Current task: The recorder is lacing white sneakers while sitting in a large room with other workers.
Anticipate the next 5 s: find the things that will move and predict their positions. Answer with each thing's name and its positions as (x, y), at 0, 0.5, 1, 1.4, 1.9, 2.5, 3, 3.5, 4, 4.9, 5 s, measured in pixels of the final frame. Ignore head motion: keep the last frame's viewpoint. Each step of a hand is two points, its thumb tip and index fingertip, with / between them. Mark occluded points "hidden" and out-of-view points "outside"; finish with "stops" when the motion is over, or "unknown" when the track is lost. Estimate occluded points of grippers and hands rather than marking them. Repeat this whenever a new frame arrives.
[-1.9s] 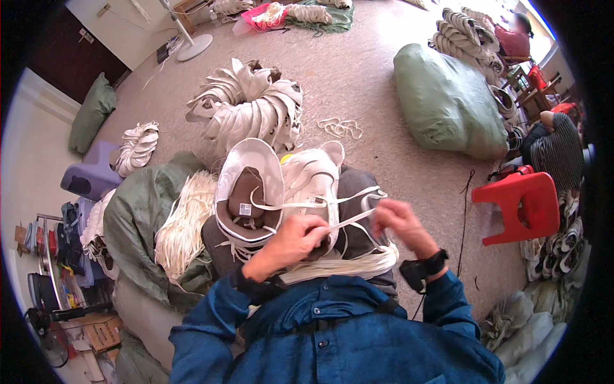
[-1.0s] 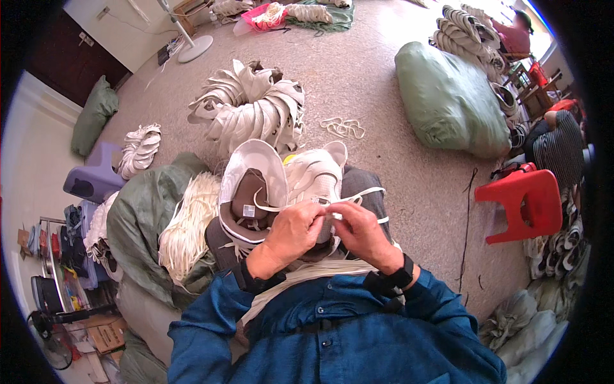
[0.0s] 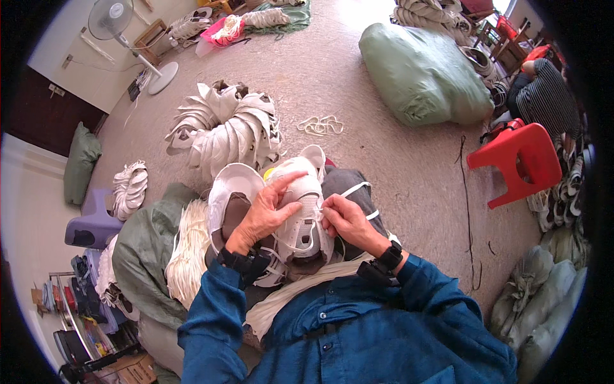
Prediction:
white flat shoelace: (322, 213) (322, 212) (322, 219) (320, 218) (319, 217) (316, 214) (313, 208) (303, 202) (325, 210) (318, 238) (315, 238)
white sneaker upper: (299, 206) (298, 206) (302, 208) (300, 208) (300, 207) (301, 206) (301, 203) (298, 195) (299, 193) (295, 194) (301, 196)
left hand: (301, 206)/(306, 180) (303, 240)/(317, 219) (310, 227)/(318, 204) (309, 223)/(316, 203) (309, 221)/(315, 202) (309, 217)/(316, 202) (307, 204)/(317, 194) (297, 200)/(309, 193) (296, 248)/(301, 236) (329, 288)/(335, 285) (312, 258)/(314, 256)
right hand: (324, 209)/(322, 211) (327, 208)/(322, 210) (324, 221)/(323, 221) (323, 221)/(324, 221) (323, 224)/(324, 221) (319, 222)/(318, 217) (316, 214)/(315, 210) (304, 219)/(302, 207) (264, 224)/(263, 211) (307, 220)/(307, 213) (310, 216)/(310, 210)

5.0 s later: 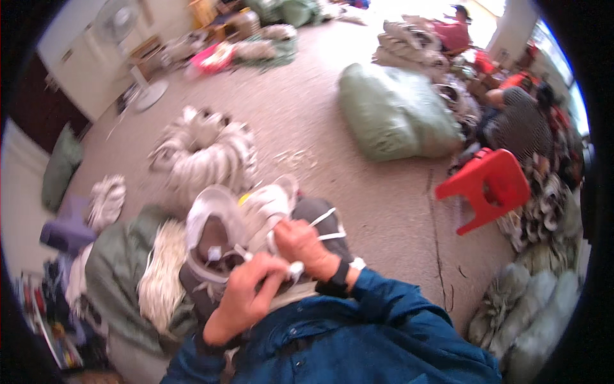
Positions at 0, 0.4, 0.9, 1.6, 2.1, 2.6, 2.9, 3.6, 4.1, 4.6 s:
white flat shoelace: (283, 257) (239, 279) (281, 227) (307, 226) (291, 229) (299, 231) (299, 230) (296, 225) (293, 232) (306, 234)
white sneaker upper: (271, 221) (264, 231) (269, 233) (269, 233) (269, 233) (269, 228) (269, 229) (269, 229) (271, 232) (269, 234)
left hand: (280, 271)/(282, 269) (232, 310)/(240, 306) (261, 252)/(263, 252) (249, 239)/(248, 238) (263, 236)/(264, 235) (272, 243)/(271, 233) (270, 248)/(264, 229) (262, 239)/(266, 235) (269, 245)/(266, 241) (273, 266)/(271, 256)
right hand: (279, 240)/(278, 234) (279, 251)/(271, 237) (281, 167)/(277, 164) (376, 200)/(369, 200) (305, 238)/(299, 233) (285, 260)/(280, 254) (285, 252)/(278, 241) (272, 244)/(279, 242) (279, 262)/(283, 276) (349, 231)/(345, 229)

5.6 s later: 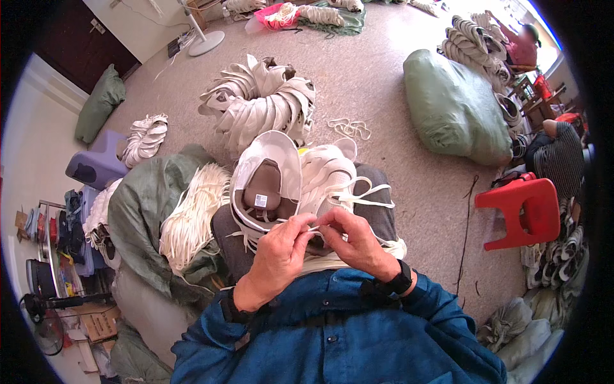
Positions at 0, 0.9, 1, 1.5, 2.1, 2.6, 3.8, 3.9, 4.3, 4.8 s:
white flat shoelace: (345, 200) (361, 207) (367, 221) (382, 217) (334, 205) (334, 200) (334, 209) (341, 218) (347, 211) (337, 247)
left hand: (309, 231)/(312, 221) (343, 217)/(317, 185) (338, 215)/(314, 185) (363, 237)/(355, 194) (355, 248)/(354, 247) (353, 241)/(350, 240) (344, 252)/(340, 251) (351, 252)/(345, 250) (351, 244)/(344, 245) (335, 269)/(337, 286)
right hand: (324, 229)/(324, 225) (383, 233)/(376, 233) (437, 271)/(434, 279) (501, 256)/(496, 251) (340, 191)/(335, 186) (336, 166)/(341, 158) (354, 247)/(341, 233) (367, 254)/(361, 254) (371, 181)/(369, 182) (331, 176)/(340, 165)

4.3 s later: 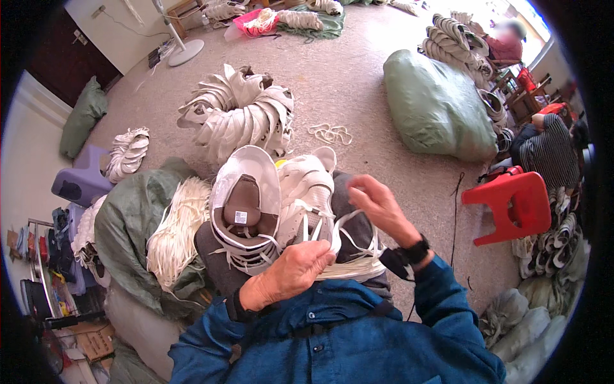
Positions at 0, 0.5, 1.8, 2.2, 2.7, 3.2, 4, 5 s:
white flat shoelace: (326, 226) (319, 261) (312, 237) (315, 234) (318, 230) (317, 234) (298, 257) (314, 262)
left hand: (332, 258)/(326, 259) (317, 284)/(322, 300) (322, 271)/(317, 267) (305, 251)/(303, 245) (304, 250)/(302, 246) (302, 247)/(302, 243) (282, 277)/(292, 297) (330, 310)/(329, 308)
right hand: (350, 192)/(349, 192) (310, 188)/(319, 176) (309, 206)/(311, 203) (314, 208)/(317, 204) (327, 212)/(329, 209) (335, 218)/(340, 214) (314, 184)/(323, 171) (327, 234)/(317, 230)

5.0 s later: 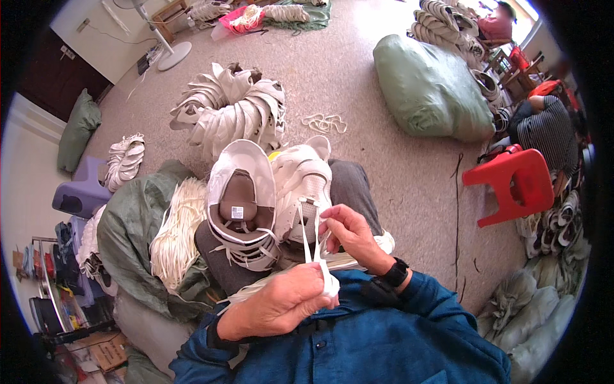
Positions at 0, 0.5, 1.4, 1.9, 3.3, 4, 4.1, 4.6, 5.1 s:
white flat shoelace: (315, 252) (285, 240) (307, 238) (339, 217) (303, 282) (304, 216) (303, 219) (305, 218) (251, 278)
left hand: (332, 301)/(332, 298) (247, 257)/(272, 272) (308, 232)/(314, 225) (293, 221)/(287, 218) (301, 320)/(310, 338) (276, 261)/(280, 272) (274, 263)/(280, 273) (267, 274)/(276, 278) (141, 274)/(139, 260)
right hand: (327, 223)/(317, 220) (322, 222)/(312, 221) (308, 261)/(298, 271) (402, 228)/(393, 242) (316, 299)/(282, 274) (351, 145)/(341, 146) (350, 147)/(340, 148) (354, 151)/(344, 153) (336, 248)/(324, 244)

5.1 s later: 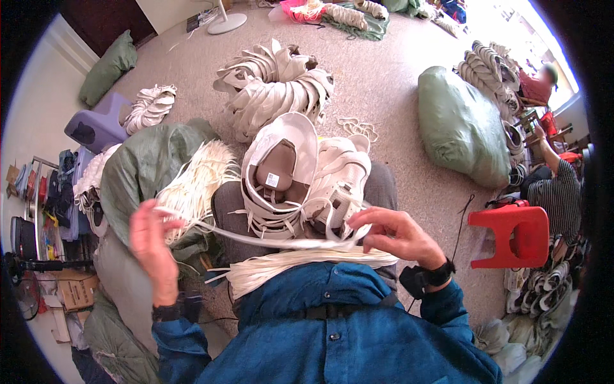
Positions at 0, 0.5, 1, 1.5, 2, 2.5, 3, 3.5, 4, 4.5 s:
white flat shoelace: (278, 244) (242, 199) (314, 198) (348, 203) (353, 199) (349, 193) (350, 196) (343, 191) (348, 198) (348, 198)
left hand: (152, 213)/(154, 199) (46, 248)/(40, 221) (276, 196)/(279, 188) (335, 201)/(334, 183) (330, 200)/(333, 182) (345, 208)/(343, 192) (340, 210)/(339, 199) (335, 203)/(329, 190) stops
right hand: (366, 234)/(355, 228) (358, 192)/(352, 185) (346, 182)/(348, 181) (351, 185)/(353, 184) (358, 182)/(359, 180) (358, 195)/(359, 191) (361, 201)/(364, 198) (348, 184)/(349, 177) (350, 184)/(353, 186) (351, 184)/(351, 185)

